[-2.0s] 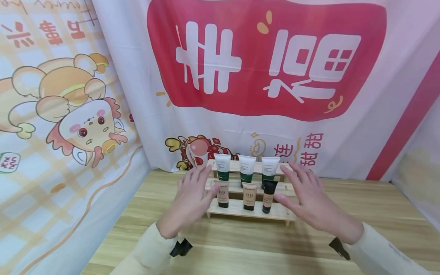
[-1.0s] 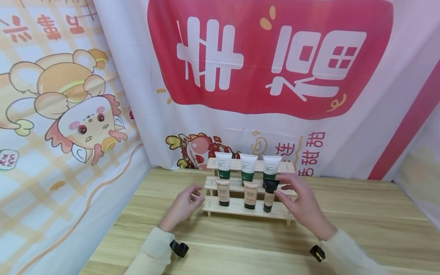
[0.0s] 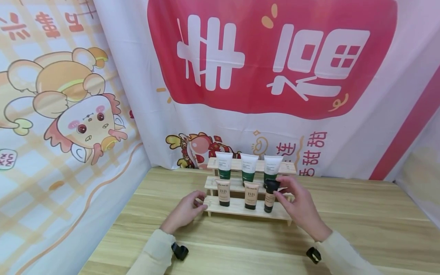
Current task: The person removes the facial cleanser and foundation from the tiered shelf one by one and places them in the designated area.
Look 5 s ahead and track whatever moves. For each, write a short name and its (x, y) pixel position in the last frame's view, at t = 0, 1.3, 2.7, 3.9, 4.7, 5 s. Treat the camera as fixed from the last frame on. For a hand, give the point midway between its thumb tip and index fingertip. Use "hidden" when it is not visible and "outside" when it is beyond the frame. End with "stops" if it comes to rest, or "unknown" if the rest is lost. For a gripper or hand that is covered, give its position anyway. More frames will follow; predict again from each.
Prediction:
slim black and beige foundation tube: (270, 196) (311, 187) (302, 197) stops
right hand: (271, 186) (313, 171) (298, 182) (292, 163) (254, 188) (254, 189)

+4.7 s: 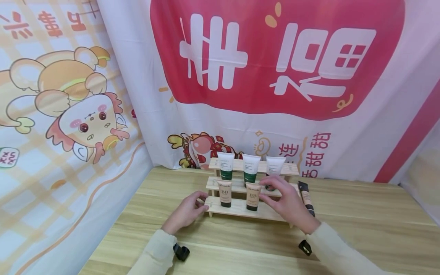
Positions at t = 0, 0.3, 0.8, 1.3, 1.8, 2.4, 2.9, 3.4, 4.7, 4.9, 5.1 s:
beige BB cream tube with black cap: (253, 197) (253, 197) (253, 197) (252, 198) (262, 197) (305, 194) (319, 191) (319, 196) (319, 200) stops
right hand: (255, 190) (256, 190) (254, 192) (252, 189) (263, 187) (306, 181) (317, 176) (316, 182) (318, 188) (318, 186) (317, 178)

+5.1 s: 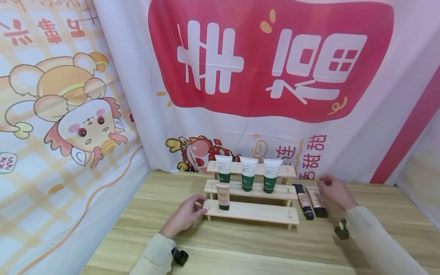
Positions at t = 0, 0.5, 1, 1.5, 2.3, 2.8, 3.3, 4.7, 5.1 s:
beige BB cream tube with black cap: (223, 197) (223, 197) (223, 197) (223, 197) (223, 197) (223, 197) (223, 197) (255, 201) (292, 199)
right hand: (314, 180) (305, 177) (280, 184) (263, 186) (232, 196) (224, 192) (222, 192) (255, 192) (293, 189)

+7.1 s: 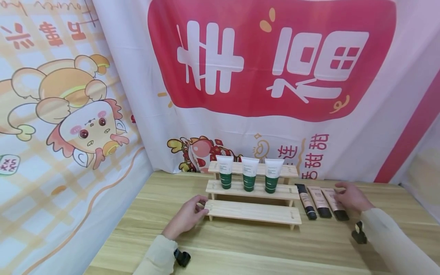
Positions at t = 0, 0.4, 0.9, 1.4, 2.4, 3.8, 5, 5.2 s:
white and green facial cleanser tube: (272, 176) (272, 176) (272, 176) (272, 176) (272, 175) (319, 224) (323, 248) (323, 248)
right hand: (330, 190) (329, 191) (326, 172) (285, 169) (271, 167) (311, 205) (316, 227) (316, 227)

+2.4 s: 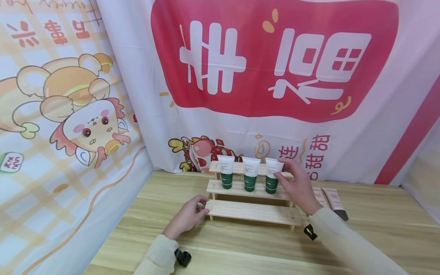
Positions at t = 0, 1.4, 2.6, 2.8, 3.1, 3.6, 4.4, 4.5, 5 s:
white and green facial cleanser tube: (273, 176) (320, 225) (323, 249) (324, 249) (323, 249) (323, 248) (321, 253) stops
right hand: (273, 167) (312, 206) (316, 228) (316, 228) (316, 230) (315, 225) (285, 196) (279, 191) (256, 175)

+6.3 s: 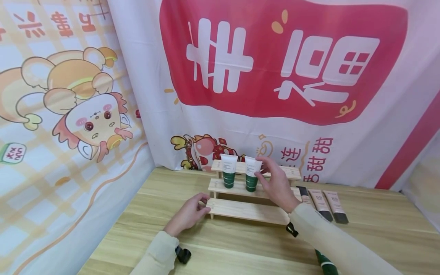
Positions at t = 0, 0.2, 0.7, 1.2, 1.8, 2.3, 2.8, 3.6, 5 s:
white and green facial cleanser tube: (252, 174) (254, 174) (273, 175) (306, 184) (346, 221) (351, 248) (347, 253) (347, 253) (353, 269)
right hand: (252, 166) (253, 167) (274, 167) (308, 173) (343, 205) (343, 225) (338, 233) (340, 230) (258, 175)

